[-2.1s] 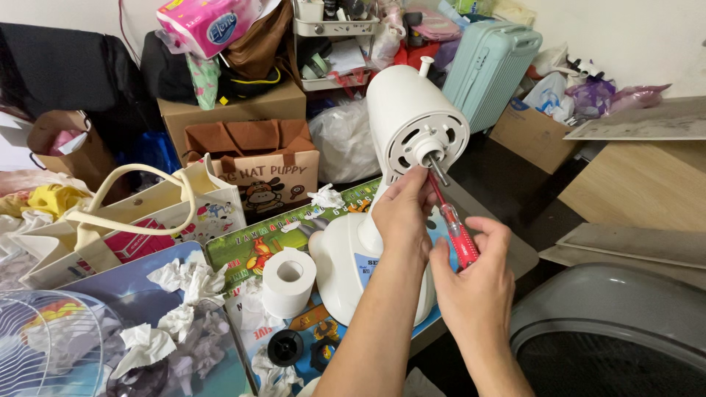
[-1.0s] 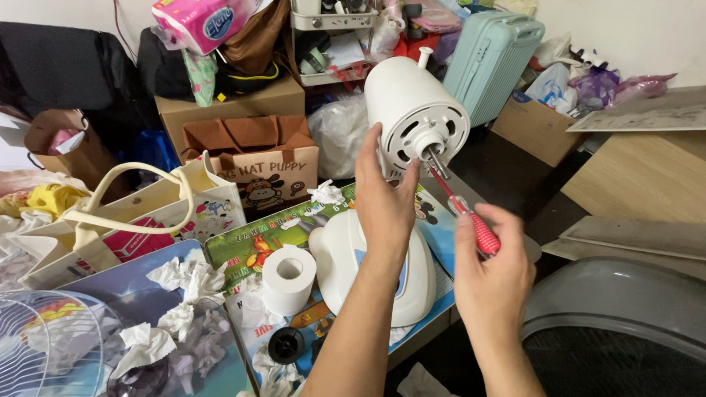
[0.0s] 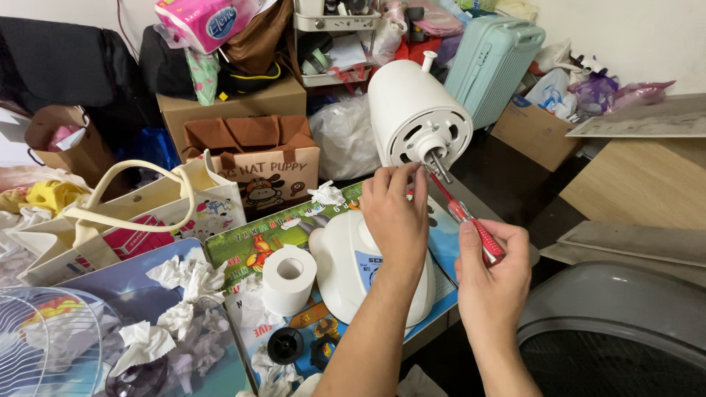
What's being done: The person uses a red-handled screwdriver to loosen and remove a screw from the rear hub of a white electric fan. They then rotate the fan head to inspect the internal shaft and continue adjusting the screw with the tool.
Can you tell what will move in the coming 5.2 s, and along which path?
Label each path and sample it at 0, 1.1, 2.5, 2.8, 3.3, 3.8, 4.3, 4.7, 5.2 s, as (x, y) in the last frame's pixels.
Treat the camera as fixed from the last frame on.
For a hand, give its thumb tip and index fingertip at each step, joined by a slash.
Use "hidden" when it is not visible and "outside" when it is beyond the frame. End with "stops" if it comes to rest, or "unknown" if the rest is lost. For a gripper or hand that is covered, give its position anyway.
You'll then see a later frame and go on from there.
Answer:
white electric fan: (410, 146) (410, 146) (410, 146) (410, 146) (410, 146) (410, 146) (409, 186) (410, 181) (398, 168)
red-handled screwdriver: (464, 216) (460, 223) (454, 232) (451, 231) (452, 228) (454, 232) (470, 259) (477, 253) (483, 248)
left hand: (422, 172)/(417, 165) (418, 174)/(409, 161) (438, 174)/(426, 164) (437, 181)/(424, 170) (406, 183)/(385, 176) (394, 191)/(405, 189) (403, 216)/(380, 203) (434, 181)/(416, 167) (413, 173)/(386, 181)
right hand: (466, 226)/(475, 229) (457, 227)/(461, 233) (447, 238)/(456, 234) (443, 242)/(457, 238) (445, 244)/(457, 239) (450, 250)/(462, 241) (479, 276)/(480, 262) (484, 270)/(481, 256) (483, 263)/(486, 246)

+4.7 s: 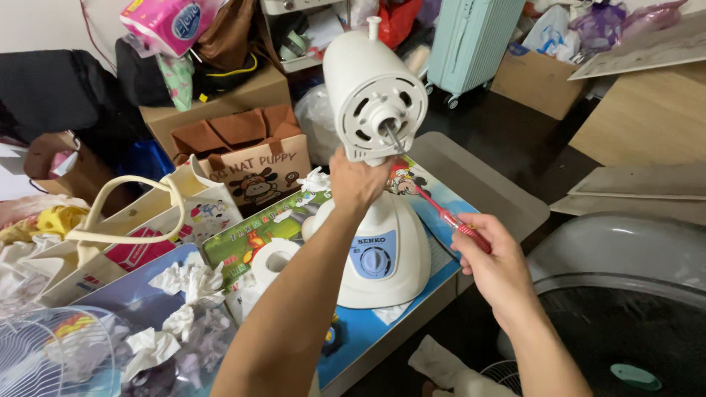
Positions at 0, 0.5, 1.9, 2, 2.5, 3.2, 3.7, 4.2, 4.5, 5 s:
white electric fan: (373, 154) (367, 142) (382, 181) (381, 179) (377, 181) (376, 181) (376, 178) (378, 171) (375, 151) (379, 138)
red-handled screwdriver: (450, 218) (454, 212) (414, 198) (414, 196) (417, 194) (417, 191) (417, 189) hidden hidden hidden
left hand: (399, 151)/(380, 139) (381, 146)/(358, 158) (401, 202)/(384, 187) (390, 211)/(367, 191) (349, 146)/(362, 154) (319, 202)/(344, 189) (306, 207)/(326, 194) (326, 183)/(334, 183) (354, 174)/(357, 169) (377, 158)/(382, 153)
right hand: (456, 234)/(455, 221) (454, 227)/(458, 209) (395, 176)/(389, 195) (396, 176)/(389, 188) (396, 169)/(389, 185) (397, 166)/(387, 175) (397, 168)/(390, 176) (397, 161)/(390, 169) (393, 162)/(390, 167) (400, 166)/(391, 169)

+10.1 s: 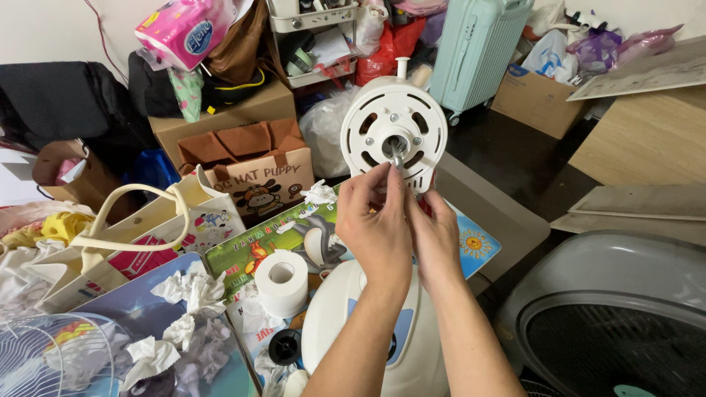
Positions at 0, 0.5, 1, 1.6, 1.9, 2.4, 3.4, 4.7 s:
white electric fan: (394, 149) (396, 149) (395, 148) (396, 146) (393, 187) (383, 168) (393, 178) (392, 184)
red-handled screwdriver: hidden hidden (426, 198) (427, 203) hidden hidden (461, 239) (435, 244)
left hand: (395, 172)/(389, 168) (399, 176)/(387, 166) (398, 174)/(390, 168) (402, 173)/(393, 164) (366, 162)/(311, 148) (390, 172)/(354, 134) (409, 176)/(350, 134) (413, 203)/(425, 198)
right hand: (409, 189)/(399, 188) (410, 189)/(399, 184) (408, 189)/(399, 189) (412, 188)/(401, 181) (407, 182)/(402, 177) (400, 173)/(391, 169) (459, 270)/(479, 244) (430, 266)/(451, 241)

